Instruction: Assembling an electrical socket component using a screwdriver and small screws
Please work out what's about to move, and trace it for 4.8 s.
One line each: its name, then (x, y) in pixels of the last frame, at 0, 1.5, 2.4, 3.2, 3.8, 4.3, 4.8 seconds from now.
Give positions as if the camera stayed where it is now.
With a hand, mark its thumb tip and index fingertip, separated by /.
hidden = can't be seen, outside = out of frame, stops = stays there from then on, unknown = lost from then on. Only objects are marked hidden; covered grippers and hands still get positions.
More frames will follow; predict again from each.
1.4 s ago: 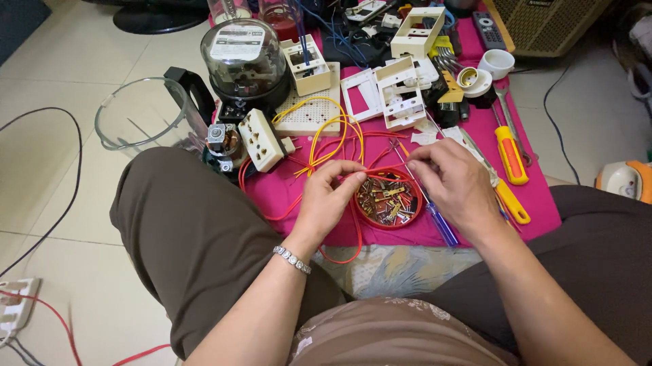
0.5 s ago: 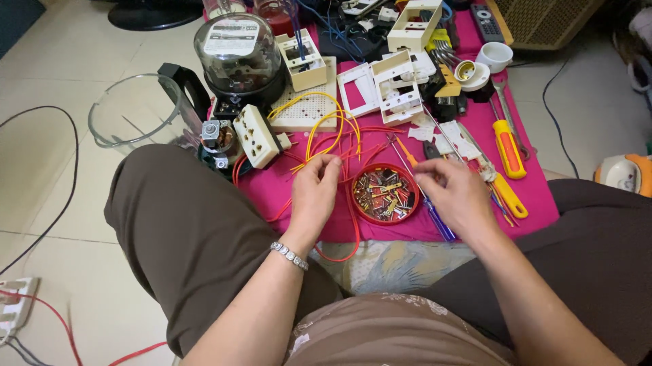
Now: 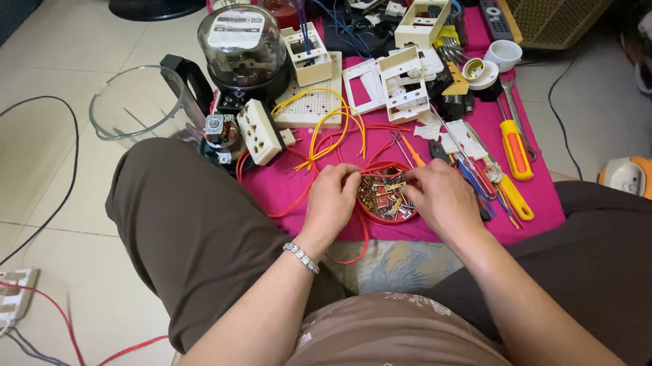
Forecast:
long screwdriver with red handle: (466, 157) (466, 157) (466, 157) (465, 155) (498, 180) (427, 204) (422, 209)
small brass socket terminal: hidden (357, 152) (357, 154) (358, 154) (359, 153) (343, 146) (345, 147)
left hand: (358, 177)/(361, 174) (352, 158)/(355, 153) (352, 159)/(355, 155) (353, 162)/(356, 157) (353, 163)/(358, 157) (332, 151)/(336, 146) (335, 152)/(340, 146)
right hand: (407, 190)/(406, 182) (440, 202)/(436, 186) (456, 205)/(456, 192) (472, 175)/(480, 162) (496, 187)/(508, 182) (443, 218)/(428, 205) (440, 218)/(421, 207)

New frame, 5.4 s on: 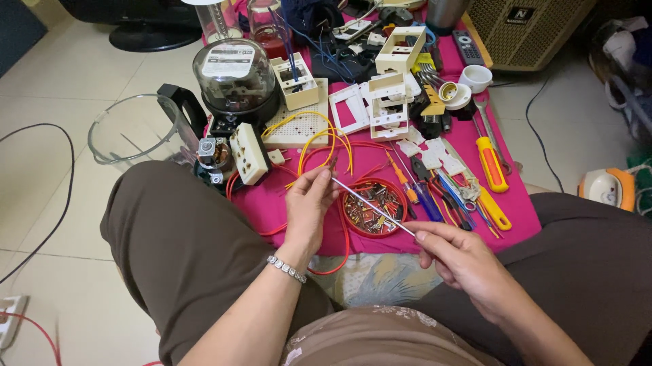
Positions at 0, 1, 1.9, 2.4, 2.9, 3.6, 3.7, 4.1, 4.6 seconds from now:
long screwdriver with red handle: (405, 230) (399, 233) (404, 230) (406, 229) (403, 234) (405, 235) (408, 235) (408, 236) (404, 244)
small brass socket terminal: (331, 170) (326, 167) (331, 167) (333, 166) (335, 168) (338, 172) (339, 172) (339, 173) (348, 178)
left hand: (324, 175)/(328, 170) (318, 172)/(323, 168) (324, 172)/(327, 167) (327, 172)/(330, 166) (329, 174)/(332, 169) (332, 176)/(336, 173) (332, 176)/(335, 174) (333, 178)/(336, 173) (343, 181)/(346, 176)
right hand: (423, 237)/(407, 229) (416, 237)/(395, 228) (421, 233)/(399, 227) (422, 232)/(400, 227) (424, 238)/(400, 235) (420, 248)/(407, 237) (415, 253)/(410, 235) (417, 250)/(410, 238) (409, 253)/(400, 260)

